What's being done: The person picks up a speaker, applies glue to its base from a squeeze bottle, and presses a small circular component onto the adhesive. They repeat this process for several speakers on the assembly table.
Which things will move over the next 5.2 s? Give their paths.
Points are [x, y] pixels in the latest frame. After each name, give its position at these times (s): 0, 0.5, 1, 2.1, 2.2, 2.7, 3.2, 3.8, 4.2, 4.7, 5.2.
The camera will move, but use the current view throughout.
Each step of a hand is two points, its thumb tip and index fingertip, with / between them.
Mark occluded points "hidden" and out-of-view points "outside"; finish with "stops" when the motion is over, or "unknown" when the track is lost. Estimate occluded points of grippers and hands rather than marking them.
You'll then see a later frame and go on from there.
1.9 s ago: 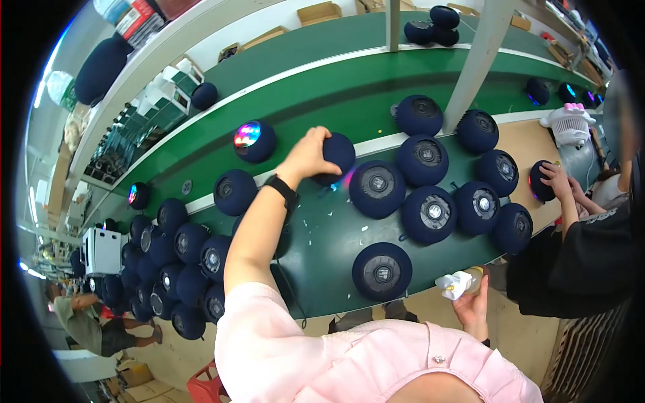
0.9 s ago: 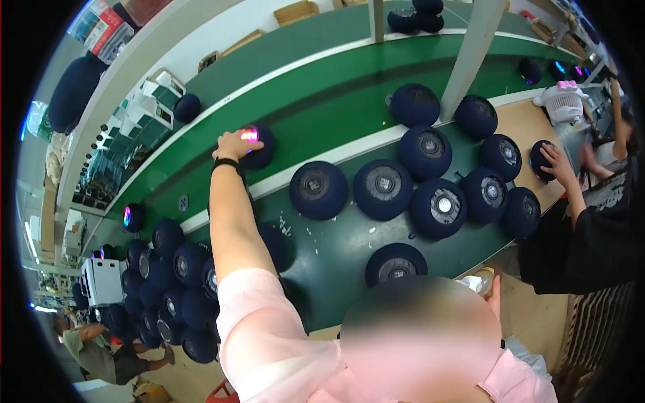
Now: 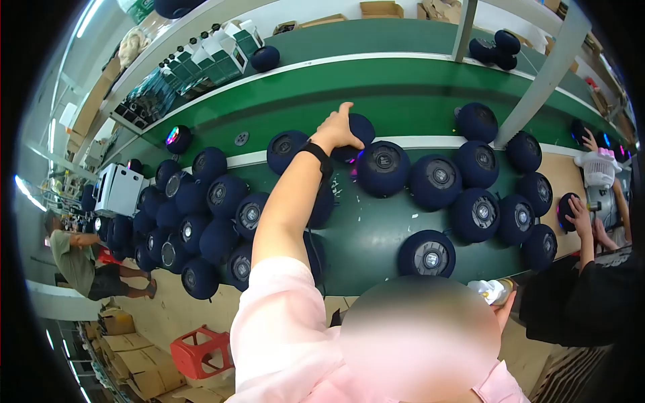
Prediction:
amber glue squeeze bottle: [499, 290] [498, 294] [485, 285] [499, 230] [498, 231] [495, 231] [490, 233] [491, 235] [494, 231] stops
round navy speaker: [352, 137] [296, 152] [308, 153] stops
left hand: [363, 143]/[351, 109] [324, 155]/[311, 131] [387, 210]/[385, 198] [421, 250]/[417, 238] [437, 243]/[433, 227] [470, 251]/[478, 221] [468, 251]/[469, 231] [441, 244]/[434, 207] [401, 259]/[397, 242] [403, 264]/[400, 249] [402, 265]/[399, 252]
right hand: [515, 291]/[501, 282] [516, 296]/[503, 285] [506, 285]/[490, 273] [500, 233]/[508, 220] [497, 234]/[507, 219] [480, 239]/[500, 220] [473, 243]/[495, 222] [473, 244]/[495, 221] [483, 237]/[499, 221] [487, 230]/[499, 217] [495, 229]/[503, 218]

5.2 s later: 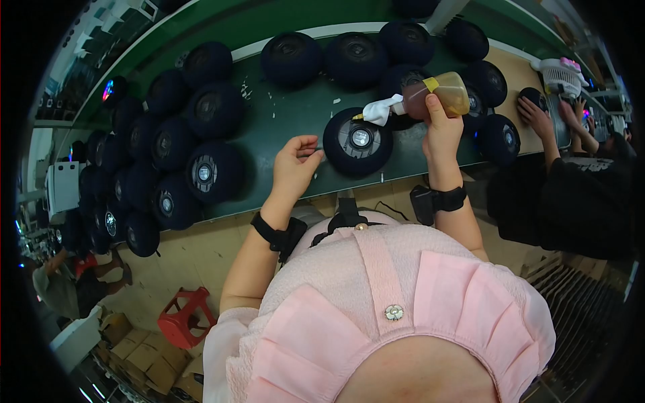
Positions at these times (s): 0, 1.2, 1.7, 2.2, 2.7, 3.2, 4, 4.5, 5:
amber glue squeeze bottle: [431, 98] [447, 111] [447, 120] [457, 117] [437, 114] [415, 112] [422, 118] [471, 117] [447, 115]
left hand: [321, 153]/[315, 140] [362, 167]/[333, 114] [363, 167]/[332, 114] unknown
right hand: [428, 96]/[439, 86] [428, 117]/[452, 99] [427, 127]/[456, 110] [464, 113]/[462, 104] [435, 116]/[446, 104] [400, 119]/[416, 101] [407, 126]/[423, 109] [468, 116]/[480, 107] [428, 120]/[455, 104]

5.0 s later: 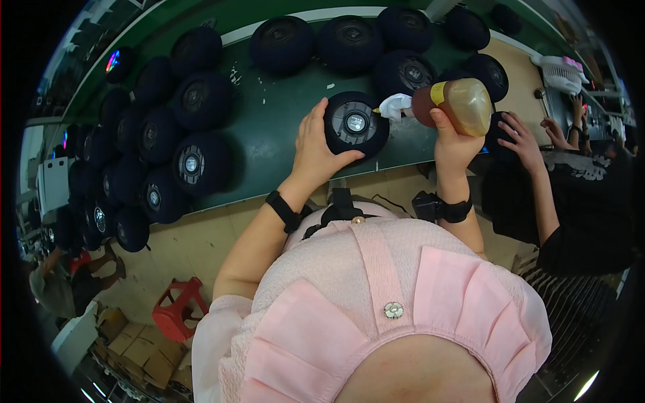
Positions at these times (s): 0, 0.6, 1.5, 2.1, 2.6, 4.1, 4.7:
amber glue squeeze bottle: [450, 106] [466, 108] [455, 111] [452, 113] [450, 109] [440, 116] [459, 103]
left hand: [356, 155]/[324, 101] [358, 156]/[326, 100] [357, 159]/[349, 117] [358, 159]/[360, 148] [358, 158]/[359, 144] [358, 157]/[357, 148] [352, 152]/[354, 140]
right hand: [429, 110]/[459, 95] [458, 109]/[474, 94] [454, 112]/[462, 98] [448, 116]/[457, 103] [445, 112]/[457, 97] [419, 127]/[447, 104] [473, 100]/[459, 90]

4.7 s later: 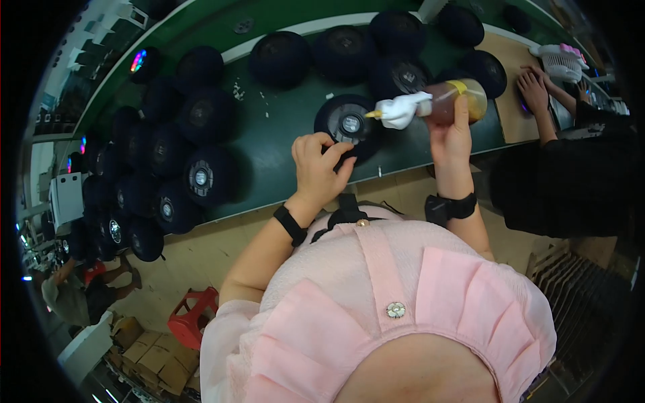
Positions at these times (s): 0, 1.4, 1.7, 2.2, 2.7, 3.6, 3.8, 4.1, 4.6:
amber glue squeeze bottle: [450, 103] [381, 54] [342, 47] [322, 45] [293, 42] [275, 57] [295, 54] [334, 50] [297, 62]
round navy speaker: [280, 59] [277, 139] [275, 140] [276, 139] [273, 139] [272, 139] stops
left hand: [349, 159]/[348, 147] [264, 122]/[258, 113] [261, 116]/[259, 116] [259, 113]/[258, 115] [259, 114]/[257, 114] [259, 115]/[258, 115] [259, 114]/[258, 115] [260, 114]/[259, 115] [256, 126]/[249, 120]
right hand: [463, 98]/[450, 89] [427, 44]/[385, 36] [373, 21]/[346, 23] [330, 23]/[328, 21] [289, 24]/[300, 16] [260, 57]/[285, 31] [286, 47]/[306, 29] [350, 28]/[338, 28] [295, 45]/[303, 38]

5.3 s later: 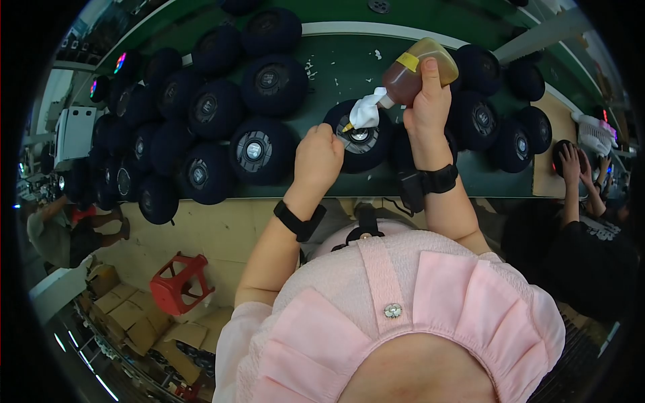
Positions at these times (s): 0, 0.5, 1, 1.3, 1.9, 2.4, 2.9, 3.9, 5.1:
amber glue squeeze bottle: [416, 74] [400, 72] [400, 73] [402, 75] [433, 78] [434, 86] [423, 85] [422, 87] [471, 79]
round navy speaker: [359, 135] [358, 136] [358, 136] [358, 136] [356, 131] [355, 131] [354, 131] [354, 130] [356, 122]
right hand: [432, 58]/[424, 52] [399, 59]/[407, 50] [398, 63]/[410, 51] [401, 65]/[413, 53] [447, 65]/[440, 58] [446, 74]/[443, 64] [427, 74]/[431, 63] [424, 78]/[432, 65] [490, 69]/[480, 61]

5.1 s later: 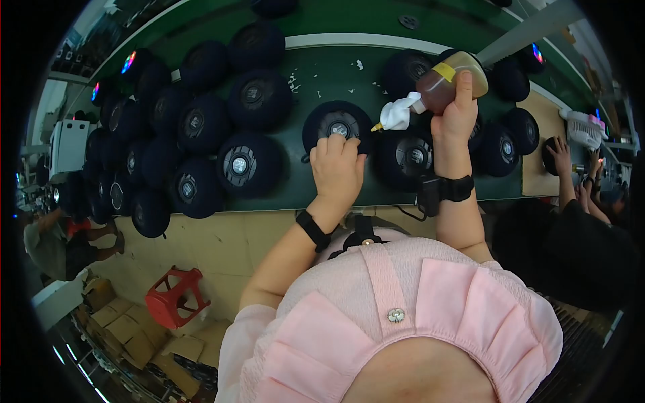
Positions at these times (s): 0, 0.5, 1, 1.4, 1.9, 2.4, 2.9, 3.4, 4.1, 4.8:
amber glue squeeze bottle: [448, 84] [426, 75] [421, 79] [418, 80] [416, 77] [438, 75] [477, 104] [526, 148] [527, 184] [520, 163]
round navy speaker: [338, 133] [342, 124] [345, 123] [347, 122] [347, 123] [347, 123] [349, 111] [363, 110] stops
round navy speaker: [273, 6] [273, 6] [273, 6] [273, 6] [273, 6] [273, 6] [273, 6] [273, 6] outside outside
left hand: [363, 159]/[359, 142] [353, 152]/[357, 137] [355, 153]/[358, 139] [354, 152]/[355, 139] [356, 153]/[358, 138] [359, 154]/[361, 138] [374, 138]/[373, 120] [326, 67]/[327, 79] outside outside
right hand: [467, 72]/[458, 65] [433, 64]/[435, 55] [420, 69]/[431, 59] [403, 79]/[425, 61] [398, 70]/[424, 61] [431, 69]/[449, 59] [507, 100]/[483, 87] [548, 151]/[533, 136] [548, 186]/[536, 171] [544, 164]/[528, 148]

